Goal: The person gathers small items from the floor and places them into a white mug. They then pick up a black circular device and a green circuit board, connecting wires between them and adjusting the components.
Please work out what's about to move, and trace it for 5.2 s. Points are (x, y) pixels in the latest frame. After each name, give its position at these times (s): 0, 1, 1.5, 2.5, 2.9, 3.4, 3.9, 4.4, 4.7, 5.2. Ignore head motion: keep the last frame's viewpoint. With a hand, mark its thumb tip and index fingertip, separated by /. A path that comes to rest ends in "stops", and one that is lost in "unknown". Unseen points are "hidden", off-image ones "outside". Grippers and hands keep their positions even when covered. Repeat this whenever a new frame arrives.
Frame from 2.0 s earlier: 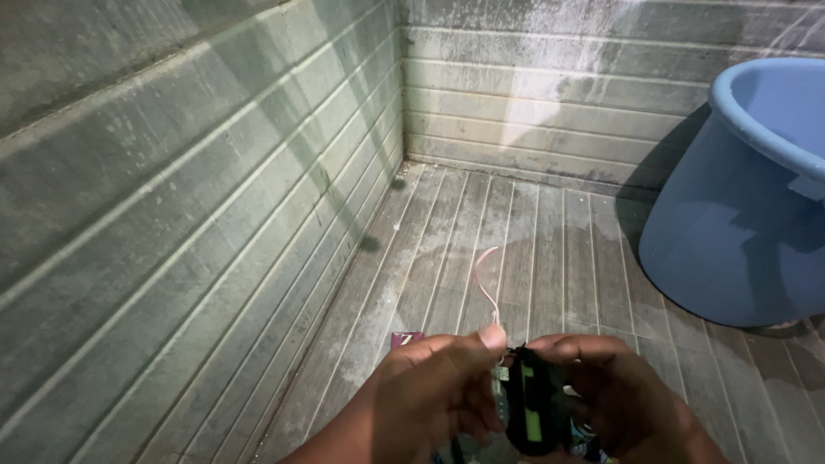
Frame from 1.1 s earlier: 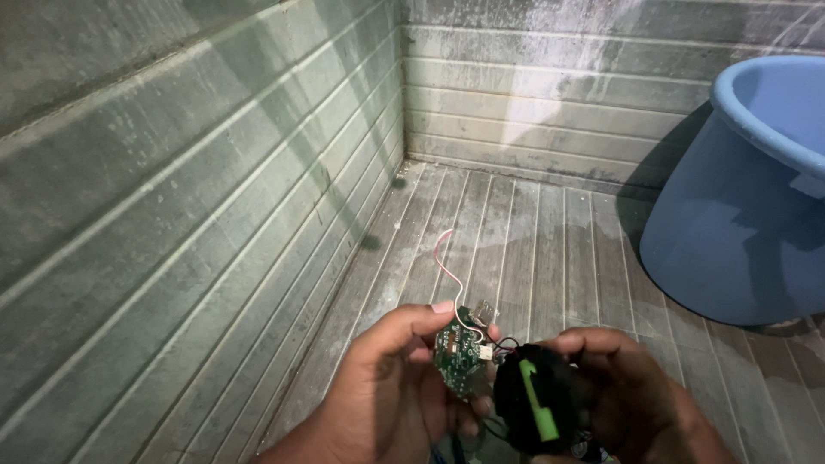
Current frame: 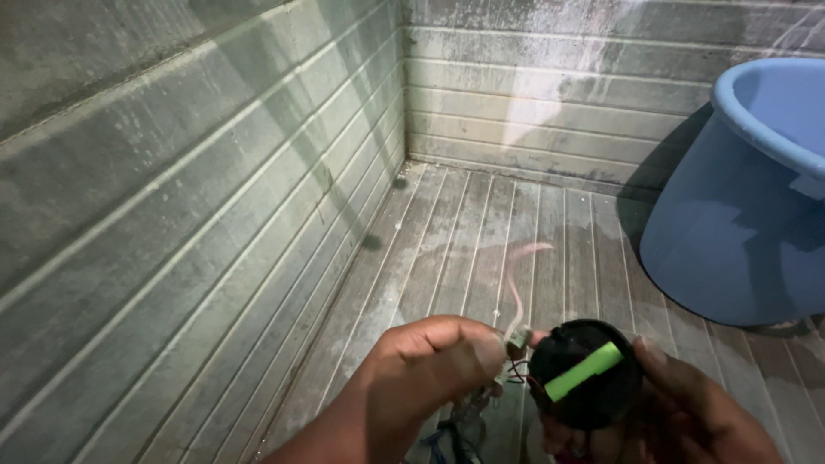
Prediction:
black circular device with green battery: (584, 374) (567, 382) (560, 387) (567, 371) (557, 365) (556, 371) (546, 407) (542, 389) (544, 389) (484, 338)
green and brown circuit board with wires: (500, 367) (549, 441) (535, 429) (546, 423) (544, 419) (542, 415) (510, 368) (512, 359) (507, 373) (509, 376)
left hand: (487, 340)/(505, 371) (541, 443)/(540, 395) (558, 453)/(510, 411) (549, 430)/(510, 377) (537, 416)/(516, 380) (540, 416)/(500, 385) (495, 367)/(459, 354) (527, 411)/(502, 383) (518, 390)/(484, 365) (527, 394)/(469, 363)
right hand: (637, 342)/(565, 357) (611, 420)/(598, 355) (602, 420)/(582, 370) (628, 394)/(565, 347) (644, 416)/(566, 343) (647, 382)/(573, 355) (592, 445)/(559, 348) (567, 430)/(556, 334) (567, 432)/(560, 342) (560, 417)/(536, 365)

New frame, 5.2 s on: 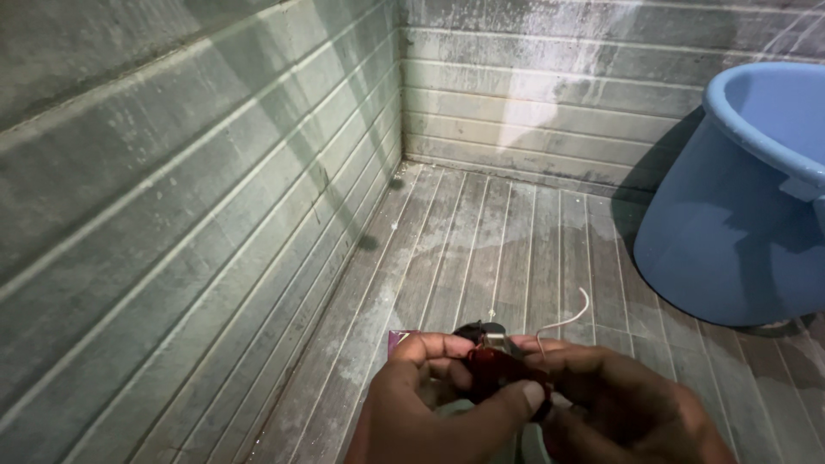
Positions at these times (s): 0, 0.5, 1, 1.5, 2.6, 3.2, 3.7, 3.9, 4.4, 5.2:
black circular device with green battery: (480, 338) (506, 341) (519, 345) (519, 354) (524, 363) (514, 355) (521, 369) (531, 373) (520, 352) (513, 352)
green and brown circuit board with wires: (504, 376) (550, 362) (551, 353) (555, 342) (562, 351) (561, 367) (566, 360) (569, 360) (527, 372) (526, 386)
left hand: (522, 394)/(465, 364) (490, 388)/(459, 319) (505, 396)/(497, 341) (531, 396)/(519, 362) (528, 397)/(508, 358) (517, 380)/(502, 334) (503, 364)/(507, 335) (511, 362)/(519, 340) (490, 321)/(518, 329) (482, 323)/(497, 329)
right hand: (555, 417)/(531, 366) (585, 360)/(581, 343) (593, 351)/(578, 330) (565, 372)/(575, 339) (564, 382)/(585, 319) (568, 393)/(594, 354) (577, 406)/(619, 357) (574, 399)/(607, 346) (543, 434)/(535, 406) (537, 437)/(563, 418)

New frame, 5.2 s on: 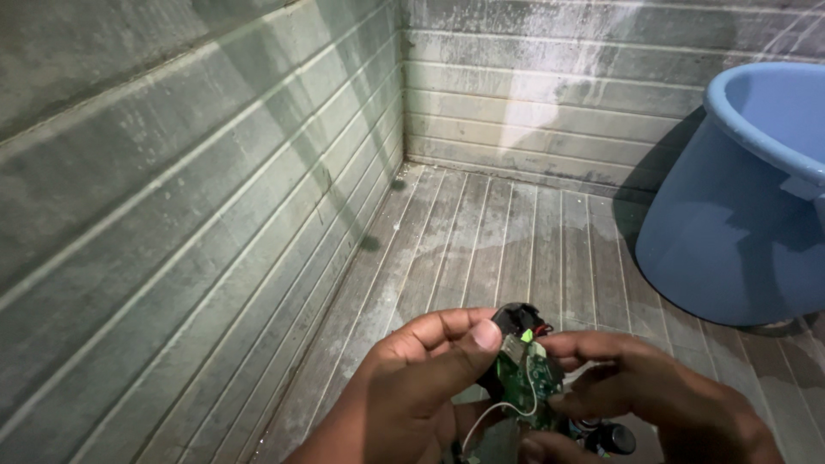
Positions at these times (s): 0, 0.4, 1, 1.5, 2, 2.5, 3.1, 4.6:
green and brown circuit board with wires: (528, 379) (533, 375) (534, 369) (536, 371) (536, 365) (536, 364) (537, 372) (544, 348)
left hand: (485, 316)/(499, 323) (485, 321)/(507, 324) (487, 325)/(521, 320) (495, 357)/(519, 325) (493, 334)/(523, 322) (499, 331)/(529, 319) (499, 346)/(516, 317) (509, 392)/(497, 295)
right hand: (540, 429)/(566, 411) (543, 418)/(560, 366) (540, 404)/(555, 359) (538, 416)/(552, 360) (543, 417)/(557, 380) (551, 407)/(546, 366) (565, 418)/(571, 345) (591, 378)/(595, 353)

